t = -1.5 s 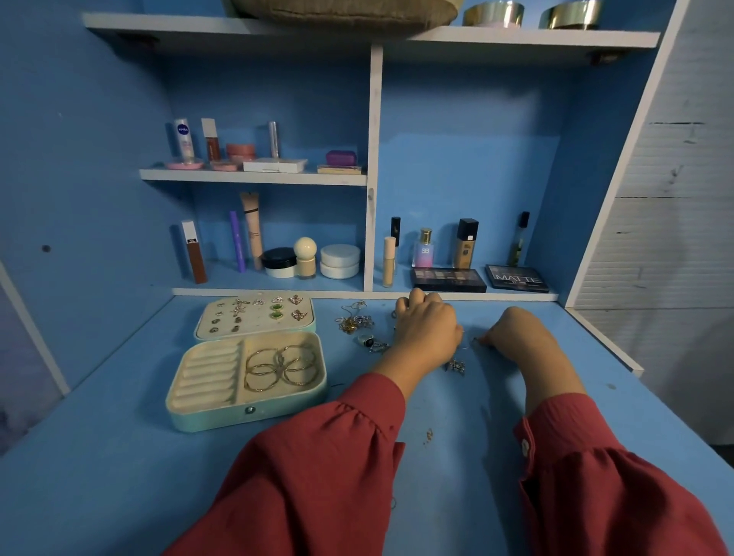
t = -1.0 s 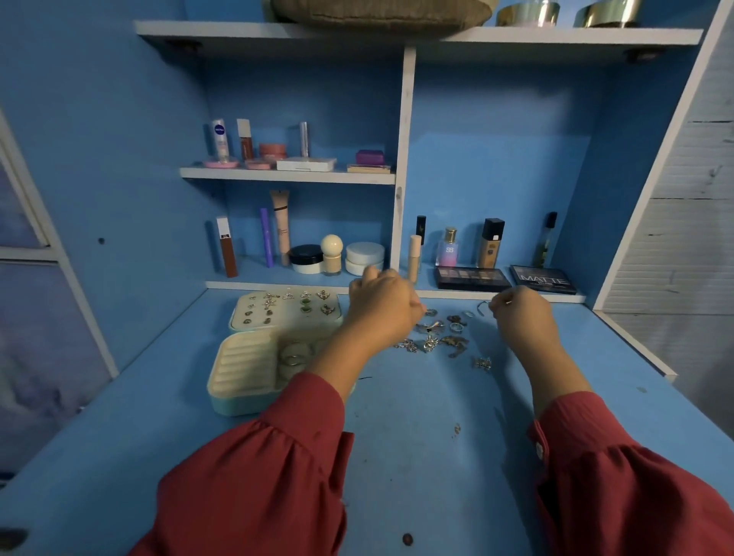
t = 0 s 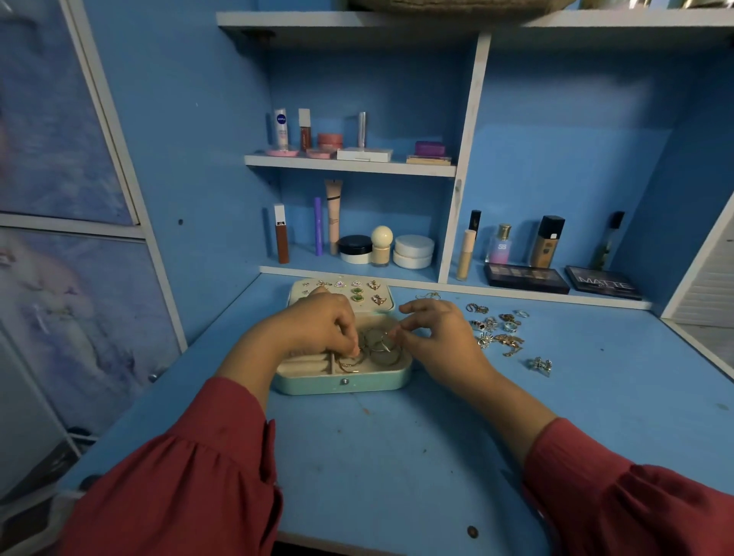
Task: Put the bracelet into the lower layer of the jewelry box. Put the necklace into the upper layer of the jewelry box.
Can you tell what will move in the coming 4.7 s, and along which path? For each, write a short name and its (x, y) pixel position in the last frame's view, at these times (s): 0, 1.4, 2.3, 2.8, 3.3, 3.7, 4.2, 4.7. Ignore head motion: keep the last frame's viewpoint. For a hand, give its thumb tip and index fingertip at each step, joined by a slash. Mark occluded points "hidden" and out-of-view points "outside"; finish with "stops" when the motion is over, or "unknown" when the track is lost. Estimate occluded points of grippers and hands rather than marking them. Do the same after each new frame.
left hand: (357, 353)/(358, 352) (280, 283)/(287, 284) (294, 277)/(302, 265) (288, 265)/(296, 268) (297, 288)/(300, 289) (310, 310)/(307, 294) (304, 318)/(304, 295) (307, 324)/(311, 296)
right hand: (391, 329)/(389, 330) (397, 338)/(392, 312) (410, 305)/(407, 296) (404, 294)/(397, 293) (409, 305)/(403, 306) (412, 315)/(404, 310) (397, 317)/(399, 317) (402, 330)/(405, 325)

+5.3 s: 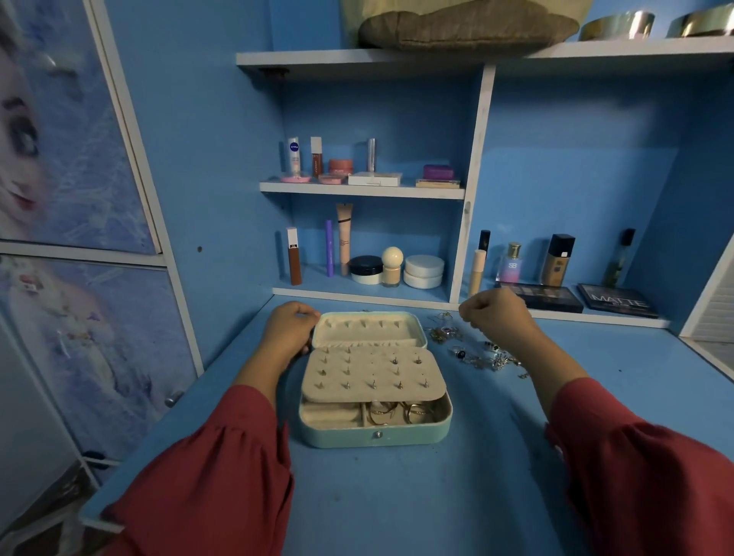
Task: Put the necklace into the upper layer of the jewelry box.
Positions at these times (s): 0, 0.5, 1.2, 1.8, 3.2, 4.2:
thin silver chain necklace: (442, 319) (443, 314) (446, 316) (456, 264) (334, 321) (350, 339)
left hand: (315, 313)/(319, 316) (320, 324)/(328, 326) (322, 323)/(328, 326) (321, 315)/(326, 319) (321, 313)/(331, 314) (348, 338)/(346, 340)
right hand: (469, 308)/(461, 315) (454, 307)/(454, 308) (463, 306)/(460, 302) (469, 238)/(462, 255) (356, 317)/(342, 320) (365, 340)/(359, 346)

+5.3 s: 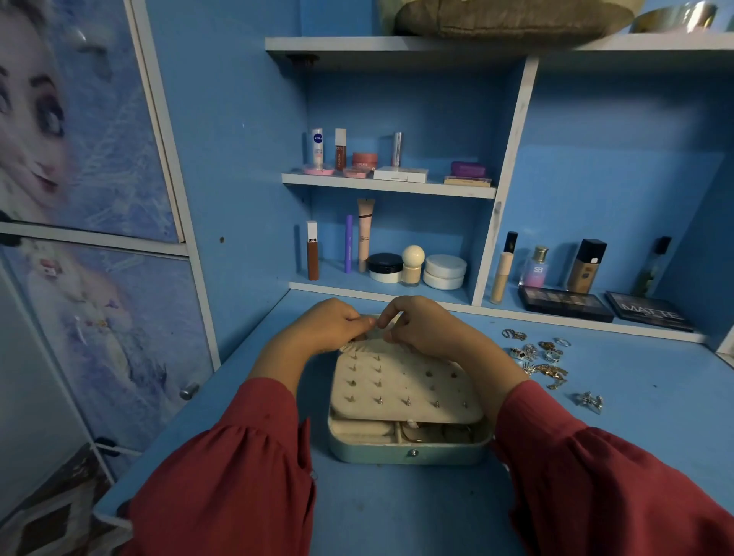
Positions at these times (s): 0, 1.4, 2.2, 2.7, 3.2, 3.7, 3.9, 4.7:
thin silver chain necklace: (377, 328) (359, 334) (360, 334) (359, 333) (360, 333) (356, 333) (357, 331) (360, 323)
left hand: (374, 315)/(352, 340) (356, 313)/(347, 337) (361, 312)/(350, 342) (359, 310)/(349, 341) (360, 308)/(348, 341) (353, 321)/(339, 323) (356, 337)/(344, 328) (359, 301)/(354, 299)
right hand: (384, 334)/(378, 326) (378, 338)/(373, 340) (378, 337)/(371, 338) (379, 335)/(375, 340) (379, 333)/(376, 340) (377, 337)/(373, 343) (378, 338)/(373, 343) (401, 322)/(393, 326)

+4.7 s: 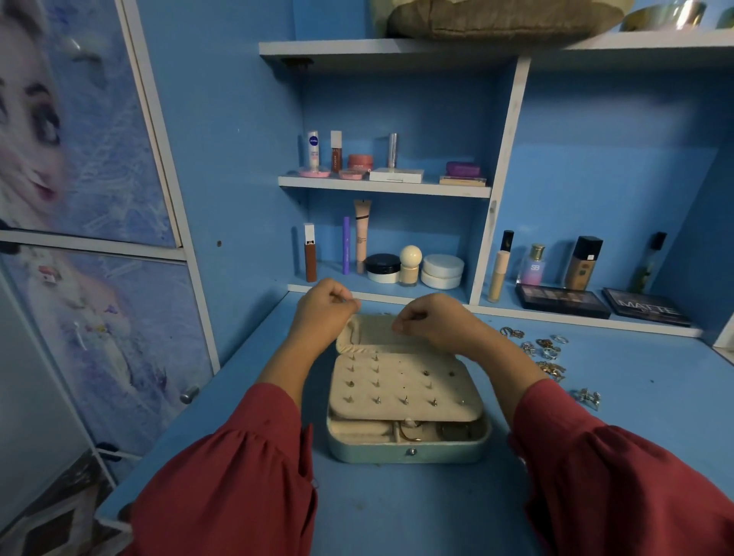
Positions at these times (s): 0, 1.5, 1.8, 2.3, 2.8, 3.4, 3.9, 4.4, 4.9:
thin silver chain necklace: (358, 324) (417, 304) (400, 320) (390, 325) (368, 327) (367, 333) (380, 336) (374, 331) (360, 333)
left hand: (357, 302)/(352, 301) (386, 297)/(393, 295) (394, 312)/(397, 302) (381, 302)/(387, 306) (347, 312)/(354, 315) (343, 328)/(352, 323) (381, 321)/(371, 344) (385, 298)/(378, 335) (372, 288)/(363, 332)
right hand: (399, 322)/(391, 326) (428, 289)/(424, 297) (404, 302)/(402, 310) (397, 303)/(396, 311) (392, 326)/(381, 326) (389, 331)/(377, 331) (392, 337)/(392, 346) (392, 330)/(393, 339) (392, 330)/(392, 339)

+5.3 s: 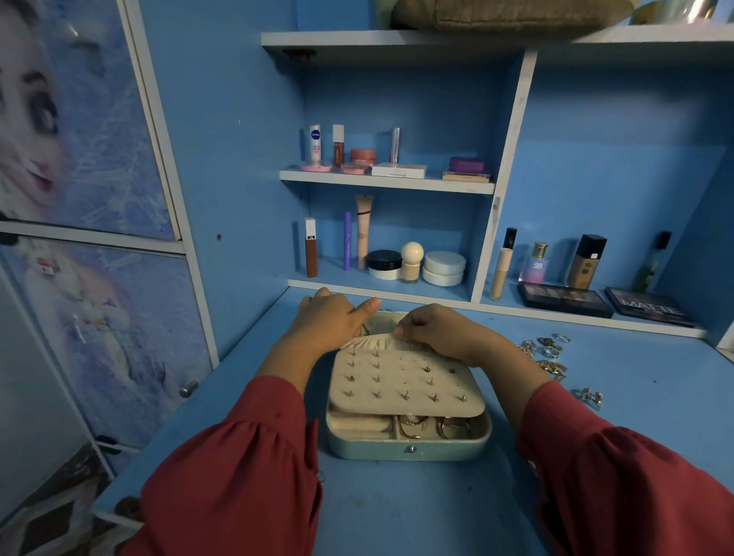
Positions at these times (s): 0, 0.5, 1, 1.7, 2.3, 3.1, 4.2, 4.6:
left hand: (377, 298)/(350, 341) (359, 283)/(339, 322) (365, 287)/(348, 329) (378, 299)/(361, 335) (367, 294)/(366, 316) (377, 301)/(371, 324) (369, 308)/(371, 316) (366, 317)/(371, 319)
right hand: (393, 327)/(393, 336) (381, 331)/(375, 330) (371, 322)/(363, 324) (381, 329)/(378, 339) (383, 328)/(381, 336) (384, 328)/(382, 337) (483, 337)/(478, 338) (482, 331)/(473, 337)

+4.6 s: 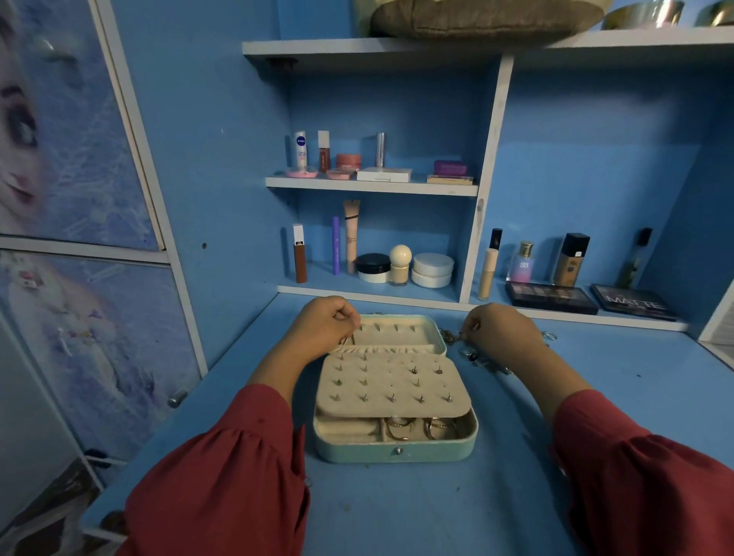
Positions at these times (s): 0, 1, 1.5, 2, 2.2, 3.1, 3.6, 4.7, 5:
gold chain necklace: (452, 337) (466, 313) (413, 298) (391, 313) (393, 307) (383, 307) (372, 327) stops
left hand: (355, 321)/(360, 323) (353, 314)/(359, 321) (391, 300)/(394, 295) (383, 293)/(387, 298) (366, 282)/(376, 289) (372, 308)/(374, 297) (360, 302)/(364, 306) (346, 314)/(367, 315) (350, 318)/(364, 317)
right hand: (471, 332)/(462, 338) (475, 277)/(473, 279) (425, 258)/(422, 263) (411, 274)/(408, 272) (407, 280)/(403, 280) (391, 268)/(388, 277) (387, 308)/(384, 309) (390, 331)/(372, 334) (392, 330)/(372, 336)

